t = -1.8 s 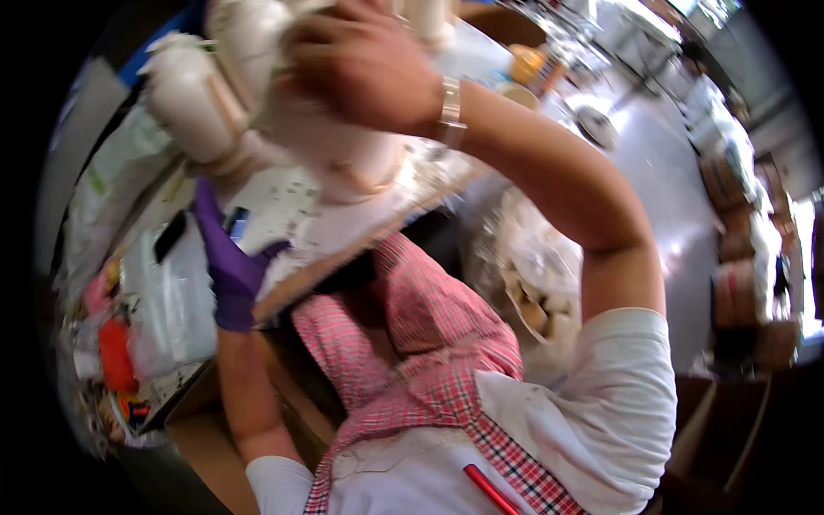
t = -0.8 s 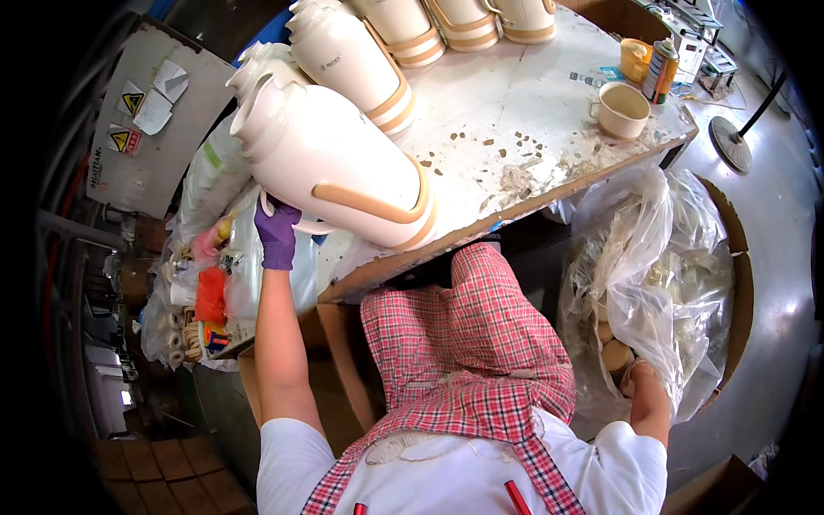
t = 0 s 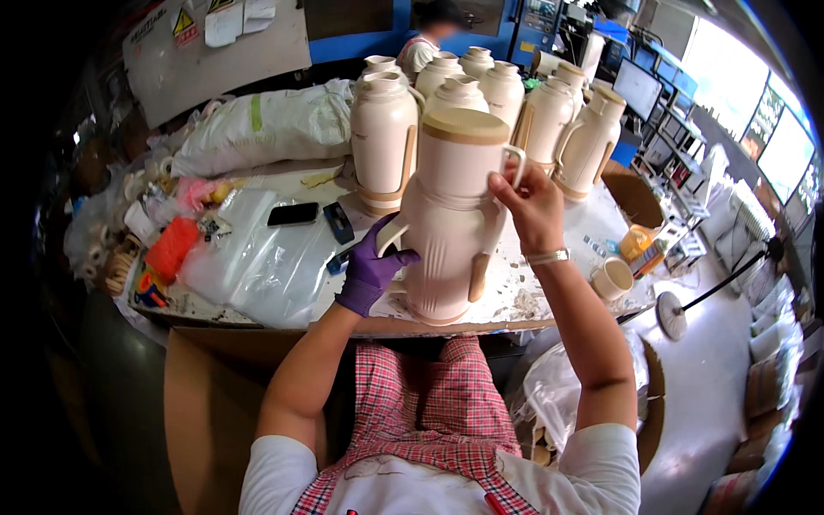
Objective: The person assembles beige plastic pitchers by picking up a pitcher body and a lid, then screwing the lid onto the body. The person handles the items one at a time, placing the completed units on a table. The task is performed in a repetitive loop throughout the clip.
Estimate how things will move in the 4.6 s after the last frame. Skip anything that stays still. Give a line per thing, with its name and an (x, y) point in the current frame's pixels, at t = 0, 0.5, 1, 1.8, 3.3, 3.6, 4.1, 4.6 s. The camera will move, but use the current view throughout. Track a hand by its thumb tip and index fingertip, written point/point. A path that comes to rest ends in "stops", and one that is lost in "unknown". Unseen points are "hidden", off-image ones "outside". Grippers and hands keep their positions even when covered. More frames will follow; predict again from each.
beige pitcher body: (448, 238) (466, 241) (474, 238) (479, 240) (421, 292) (447, 333) (384, 362) (384, 344)
beige cup lid with tan top: (463, 149) (482, 154) (493, 154) (495, 152) (431, 216) (444, 216) (356, 269) (349, 268)
left hand: (416, 259)/(394, 218) (429, 259)/(407, 217) (433, 258)/(411, 217) (434, 256)/(412, 215) (360, 255)/(355, 241) (441, 367)/(430, 334) (387, 406)/(382, 379) (373, 382)/(383, 360)
right hand: (496, 173)/(505, 178) (449, 169)/(440, 102) (451, 169)/(459, 107) (451, 168)/(452, 105) (472, 261)/(479, 154) (436, 244)/(486, 182) (339, 204)/(351, 202) (315, 293)/(304, 277)

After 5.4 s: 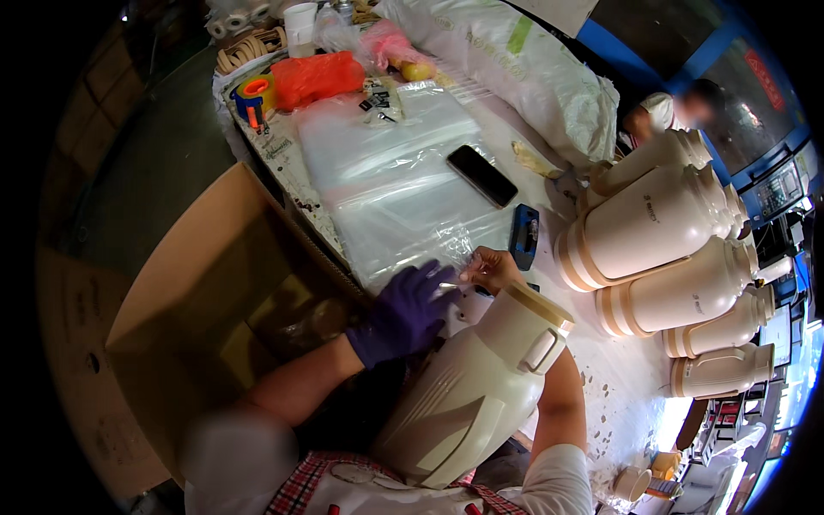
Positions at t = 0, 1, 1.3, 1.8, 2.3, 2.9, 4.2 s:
beige pitcher body: (461, 406) (461, 406) (461, 406) (450, 452) (215, 403) hidden hidden
beige cup lid with tan top: (525, 326) (525, 326) (525, 326) (516, 344) (65, 357) hidden hidden
clear plastic bag: (412, 238) (462, 261) (484, 347) (465, 457) (238, 394) hidden hidden
beige pitcher body: (676, 286) (676, 286) (676, 286) (676, 286) (676, 286) (676, 286) (562, 265)
large translucent plastic liner bag: outside outside outside outside outside outside (498, 513)
left hand: (437, 320)/(447, 286) (420, 238)/(427, 221) (392, 372)/(403, 367) (463, 449)/(490, 454) (172, 398)/(172, 370) (351, 281)/(349, 276) (545, 276)/(578, 225)
right hand: (462, 270)/(472, 271) (595, 336)/(583, 344) (544, 420)/(533, 435) outside (505, 512)/(492, 513) (560, 438)/(557, 438) outside

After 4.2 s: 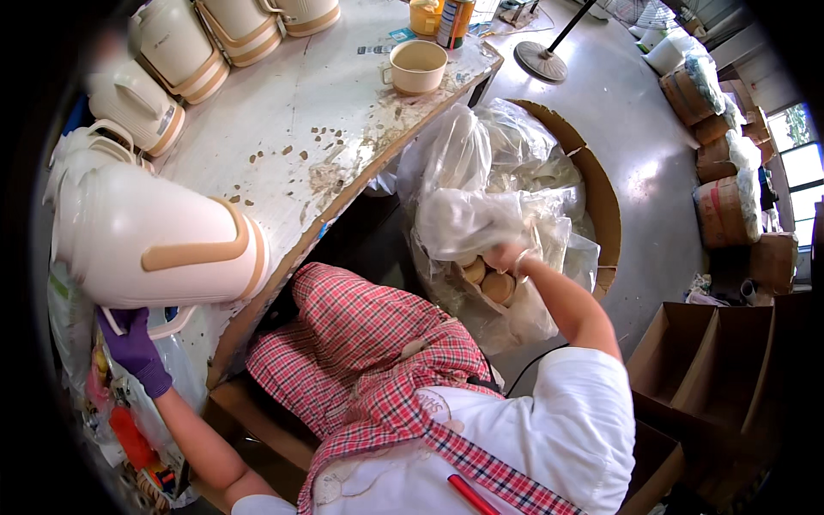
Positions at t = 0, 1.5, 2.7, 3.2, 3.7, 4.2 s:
beige pitcher body: (157, 238) (186, 192) (183, 212) (291, 396) (285, 391) (275, 358)
beige cup lid with tan top: hidden hidden (78, 189) (195, 485) (211, 413) (134, 319)
large translucent plastic liner bag: (496, 212) (417, 310) stops
left hand: (136, 299)/(104, 284) (159, 271)/(115, 258) (226, 249)/(142, 260) (243, 422)/(215, 382) (272, 437)/(233, 397) (264, 415)/(225, 373)

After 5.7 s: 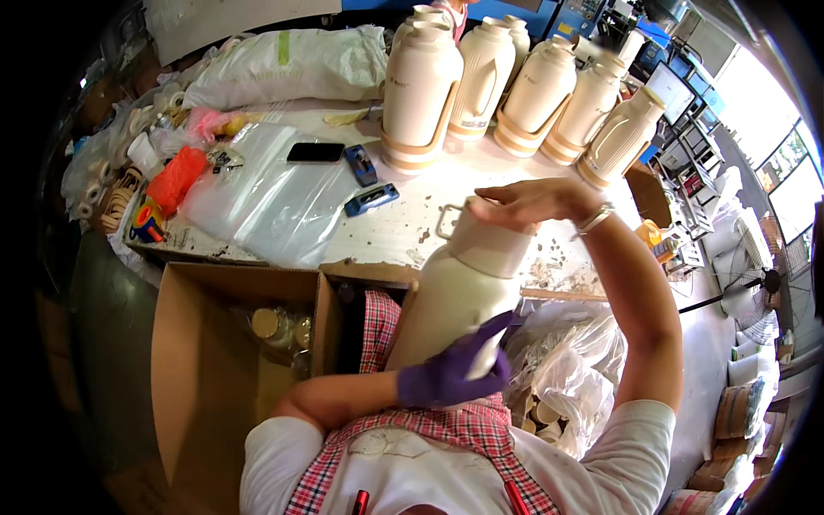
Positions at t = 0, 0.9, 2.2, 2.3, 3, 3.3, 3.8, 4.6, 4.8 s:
beige pitcher body: (451, 322) (393, 312) (387, 315) (387, 315) (387, 315) (389, 329) (271, 317) hidden hidden
beige cup lid with tan top: (493, 234) (373, 227) (365, 222) (365, 222) (365, 222) (355, 219) (154, 323) hidden hidden
clear plastic bag: hidden hidden (292, 215) (298, 220) (378, 288) (381, 309) (256, 319) hidden hidden
left hand: (493, 380)/(500, 311) (441, 327)/(416, 273) (291, 252)/(277, 236) (293, 253)/(279, 240) (346, 368)/(350, 365) (371, 385)/(388, 373) (232, 374)/(239, 352) (264, 323)/(261, 321) (258, 325)/(256, 324)
right hand: (476, 202)/(482, 202) (380, 231)/(394, 205) (432, 205)/(426, 215) (433, 209)/(428, 220) (447, 369)/(447, 368) (491, 444)/(481, 438) (554, 412)/(550, 417) (486, 237)/(488, 241) (501, 94)/(496, 93)

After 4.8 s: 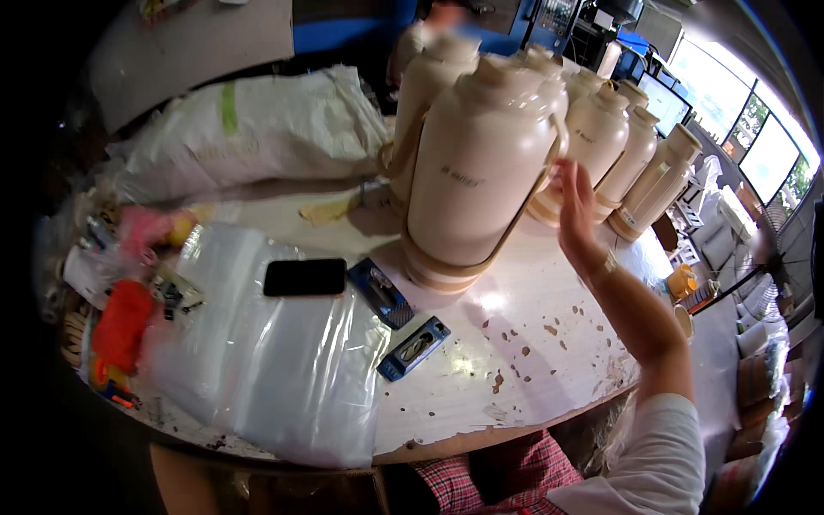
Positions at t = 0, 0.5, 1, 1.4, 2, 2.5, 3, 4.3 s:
beige pitcher body: (479, 174) (485, 195) (532, 291) (475, 299) (622, 350) (622, 350) (600, 354) (620, 395)
beige cup lid with tan top: hidden hidden hidden hidden (619, 486) (662, 475) (739, 305) (744, 269)
large translucent plastic liner bag: (641, 438) (641, 438) (641, 438) (617, 445) (653, 429) stops
left hand: (275, 462)/(271, 459) outside (515, 340)/(506, 301) (446, 334)/(422, 286) (633, 483)/(644, 453) (646, 465)/(643, 443) (583, 381)/(574, 309) (603, 476)/(603, 422)
right hand: (571, 171)/(554, 164) (549, 192)/(548, 156) (624, 446)/(640, 427) (617, 494)/(617, 496) (642, 475)/(651, 459) outside/(711, 411) (732, 355)/(737, 208) (776, 310)/(705, 239)

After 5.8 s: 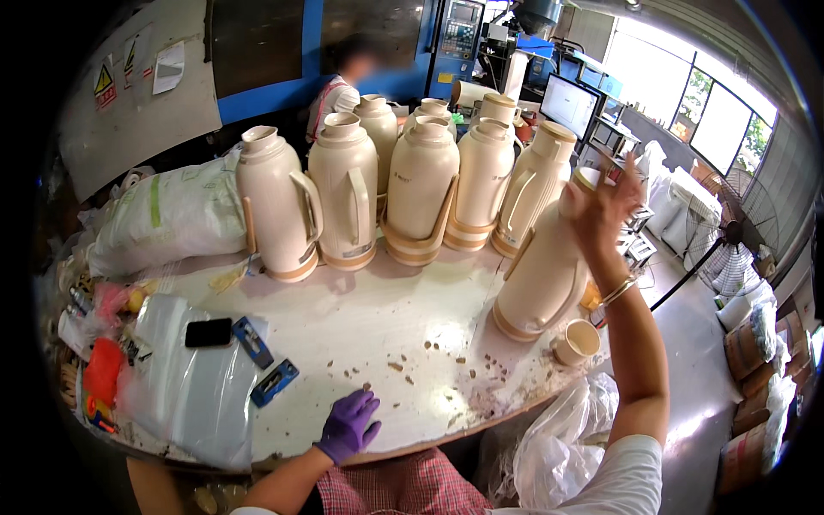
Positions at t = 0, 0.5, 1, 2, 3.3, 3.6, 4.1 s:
beige pitcher body: (480, 187) (483, 188) (430, 241) (371, 325) (455, 513) outside outside
beige cup lid with tan top: hidden hidden hidden hidden (580, 437) outside outside
beige pitcher body: (420, 191) (420, 191) (331, 225) (263, 307) stops
left hand: (377, 426)/(374, 404) (383, 422)/(381, 404) (379, 422)/(365, 394) (322, 380)/(276, 317) outside outside outside
right hand: (555, 185)/(583, 151) (474, 125)/(488, 129) (423, 161)/(437, 169) (504, 394)/(511, 334) (595, 462)/(610, 432) outside outside

